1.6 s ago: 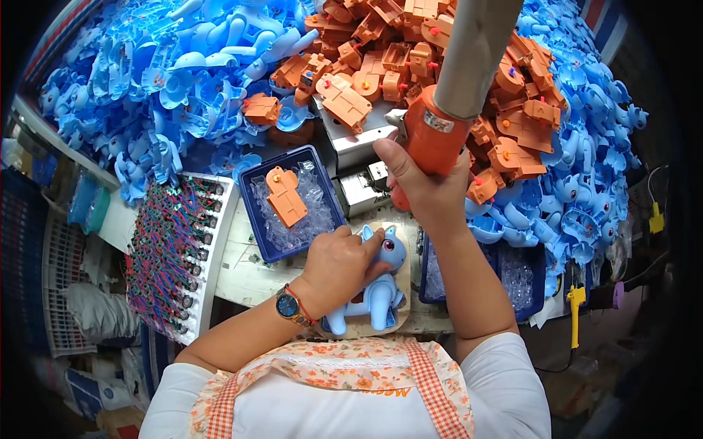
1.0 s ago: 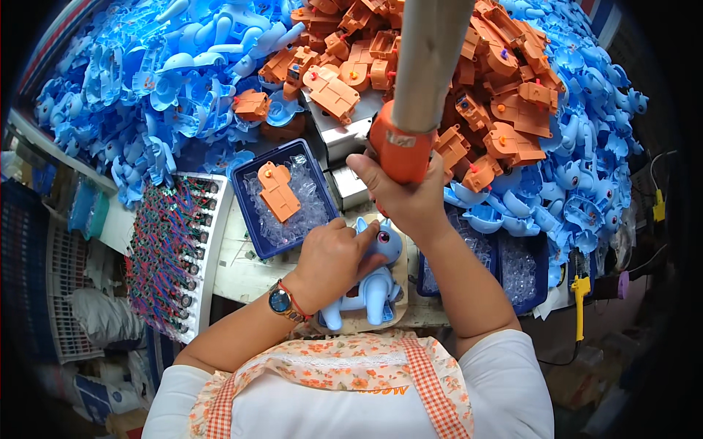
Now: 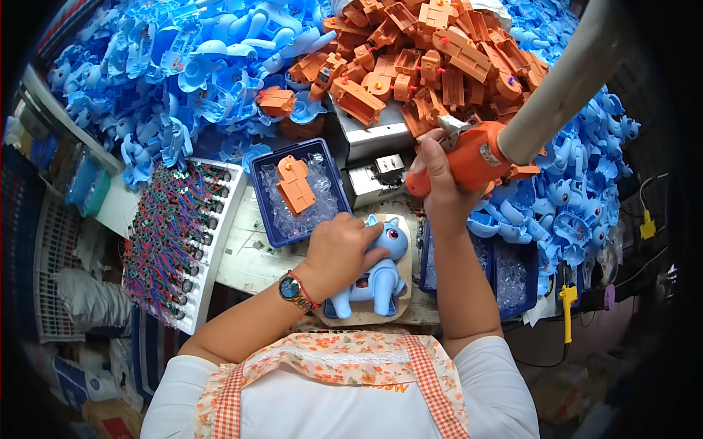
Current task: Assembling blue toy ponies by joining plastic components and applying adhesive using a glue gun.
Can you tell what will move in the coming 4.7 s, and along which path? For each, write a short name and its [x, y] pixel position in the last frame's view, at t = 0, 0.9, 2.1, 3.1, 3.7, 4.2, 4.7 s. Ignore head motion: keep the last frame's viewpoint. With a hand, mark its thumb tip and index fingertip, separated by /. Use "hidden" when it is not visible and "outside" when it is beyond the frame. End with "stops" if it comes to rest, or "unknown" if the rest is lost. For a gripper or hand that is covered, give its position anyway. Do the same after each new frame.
orange electric screwdriver: [467, 159] [455, 151] [445, 162] [445, 169] [450, 173] [460, 169] [498, 211]
left hand: [385, 255]/[380, 232] [385, 255]/[380, 232] [384, 256]/[381, 230] [384, 255]/[381, 230] [386, 255]/[382, 231] [386, 255]/[383, 231] [394, 249]/[391, 219]
right hand: [422, 143]/[429, 133] [419, 133]/[421, 131] [401, 144]/[408, 139] [400, 158]/[412, 146] [404, 161]/[418, 145] [418, 157]/[429, 136] [484, 211]/[480, 156]

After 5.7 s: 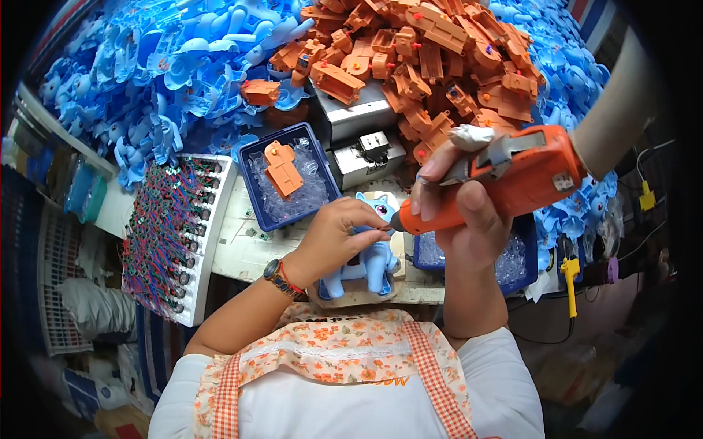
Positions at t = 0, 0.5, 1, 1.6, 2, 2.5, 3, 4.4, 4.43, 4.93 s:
orange electric screwdriver: [494, 181] [470, 164] [484, 166] [453, 163] [431, 156] [451, 132] [429, 117] [427, 114] [425, 114] [463, 195]
left hand: [383, 240]/[383, 227] [368, 236]/[371, 211] [384, 238]/[388, 223] [360, 237]/[357, 216] [362, 235]/[368, 212] [349, 245]/[355, 226] [328, 288]/[326, 246] [328, 281]/[331, 246] stops
right hand: [464, 188]/[451, 129] [414, 169]/[425, 148] [423, 182]/[431, 150] [400, 175]/[415, 154] [380, 178]/[398, 154] [398, 136]/[407, 120] [388, 115]/[394, 106] [393, 104]/[404, 92] [391, 108]/[400, 96] [420, 211]/[417, 165]

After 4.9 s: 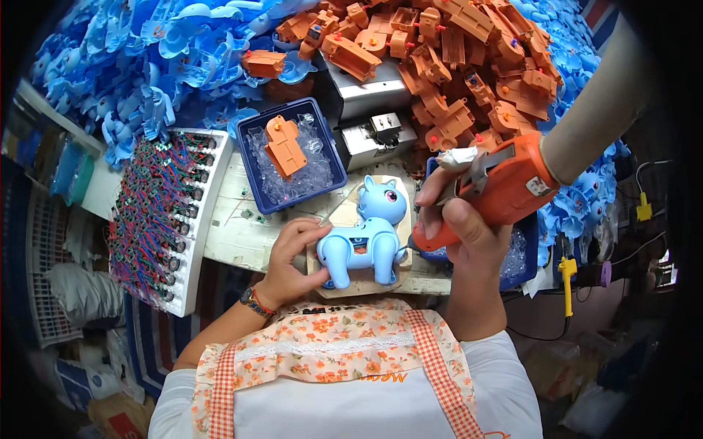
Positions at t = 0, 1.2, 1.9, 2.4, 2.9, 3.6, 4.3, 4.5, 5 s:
orange electric screwdriver: [492, 192] [489, 210] [484, 111] [476, 104] [467, 113] [382, 165] [455, 96] [459, 114] [377, 179]
blue toy pony: [365, 239] [364, 240] [366, 240] [364, 240] [364, 240] [356, 250] [362, 242] [364, 241] [353, 261]
left hand: [327, 267]/[330, 231] [328, 268]/[330, 232] [330, 268]/[333, 230] [334, 267]/[331, 226] [335, 268]/[329, 220] [336, 268]/[335, 227] [345, 285]/[341, 231] [349, 283]/[343, 227] [352, 281]/[341, 225]
right hand: [448, 205]/[444, 154] [440, 231]/[450, 174] [439, 93]/[443, 78] [427, 82]/[435, 71] [419, 97]/[415, 89] [293, 215]/[306, 178] [413, 87]/[421, 75] [406, 109]/[392, 83] [284, 246]/[286, 183]

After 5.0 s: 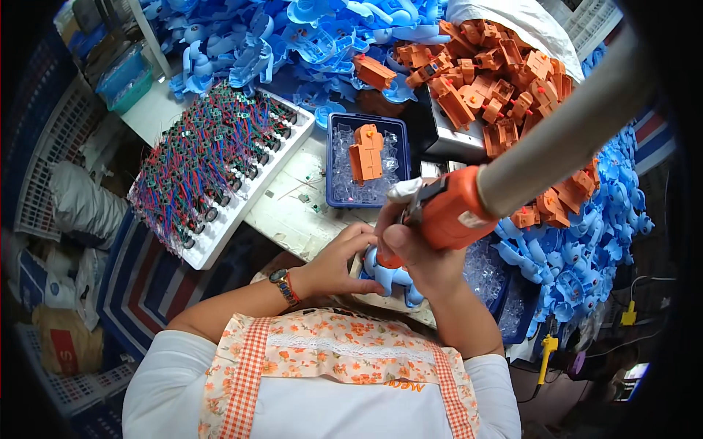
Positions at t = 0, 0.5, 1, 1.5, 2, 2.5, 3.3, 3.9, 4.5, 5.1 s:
orange electric screwdriver: [445, 212] [485, 181] [522, 168] [464, 127] stops
blue toy pony: [391, 274] [402, 262] [409, 260] [409, 260] [409, 260] [408, 263] [408, 258] [414, 249] [404, 229] [395, 214]
left hand: [380, 292]/[389, 240] [373, 283]/[385, 241] [341, 184]/[342, 184] [358, 182]/[359, 178] [392, 239]/[398, 233] [382, 245]/[403, 250] [390, 264]/[398, 254] [383, 294]/[400, 257] [363, 233]/[379, 211] [363, 230]/[377, 220]
right hand: [385, 236]/[397, 184] [460, 187]/[455, 151] [507, 193]/[534, 165] [462, 266]/[465, 255] [466, 264]/[468, 255] [479, 261]/[476, 247] [410, 269]/[414, 257] [407, 280]/[408, 271] [477, 269]/[476, 244] [440, 261]/[448, 250]

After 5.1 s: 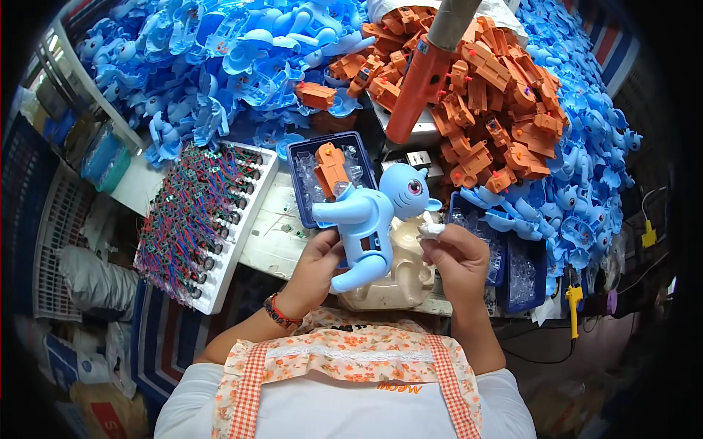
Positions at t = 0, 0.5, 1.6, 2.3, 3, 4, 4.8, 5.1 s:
blue toy pony: [368, 219] [363, 218] [372, 247] [357, 279] [206, 351] hidden hidden hidden
blue pony half shell: hidden hidden hidden hidden hidden hidden [345, 42] [315, 25]
left hand: [344, 243]/[355, 230] [340, 239]/[348, 231] [369, 297]/[361, 224] [343, 302]/[341, 251] [203, 371]/[188, 358] [92, 222]/[89, 208] [345, 47]/[338, 37] [298, 9]/[299, 10]
right hand: [421, 250]/[423, 237] [393, 256]/[395, 241] [362, 297]/[384, 232] [393, 315]/[388, 258] [440, 242]/[444, 224] [553, 225]/[560, 214] [527, 266]/[535, 258] [515, 274]/[520, 268]

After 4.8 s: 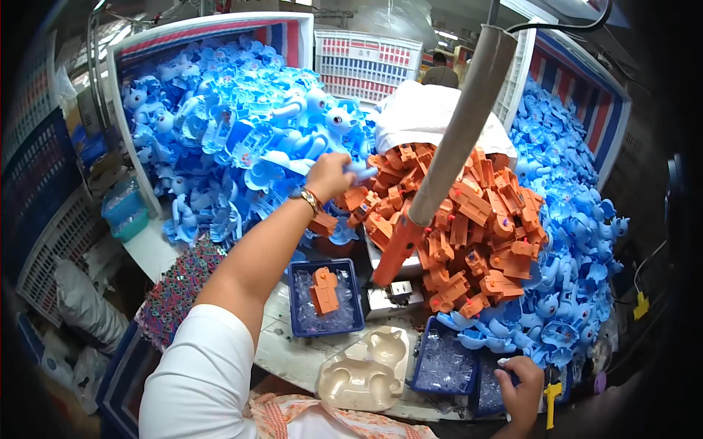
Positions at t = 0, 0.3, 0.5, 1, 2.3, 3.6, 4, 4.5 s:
blue pony half shell: [351, 172] [326, 158] [336, 218] [378, 377] [378, 367] [372, 365] stops
orange plastic gearbox: hidden hidden hidden hidden [532, 296] [361, 376] [371, 362] [370, 367]
left hand: [352, 175]/[347, 163] [314, 138]/[315, 137] [295, 194]/[304, 192] [328, 386]/[331, 369] [339, 385]/[351, 366] [357, 380]/[363, 368] [366, 378]/[366, 356] [362, 379]/[362, 359]
right hand: [498, 375]/[506, 368] [484, 384]/[490, 378] [450, 387]/[460, 365] [373, 400]/[389, 383] [554, 298]/[560, 287] [388, 384]/[388, 377] [397, 365]/[409, 360] [389, 374]/[391, 353]

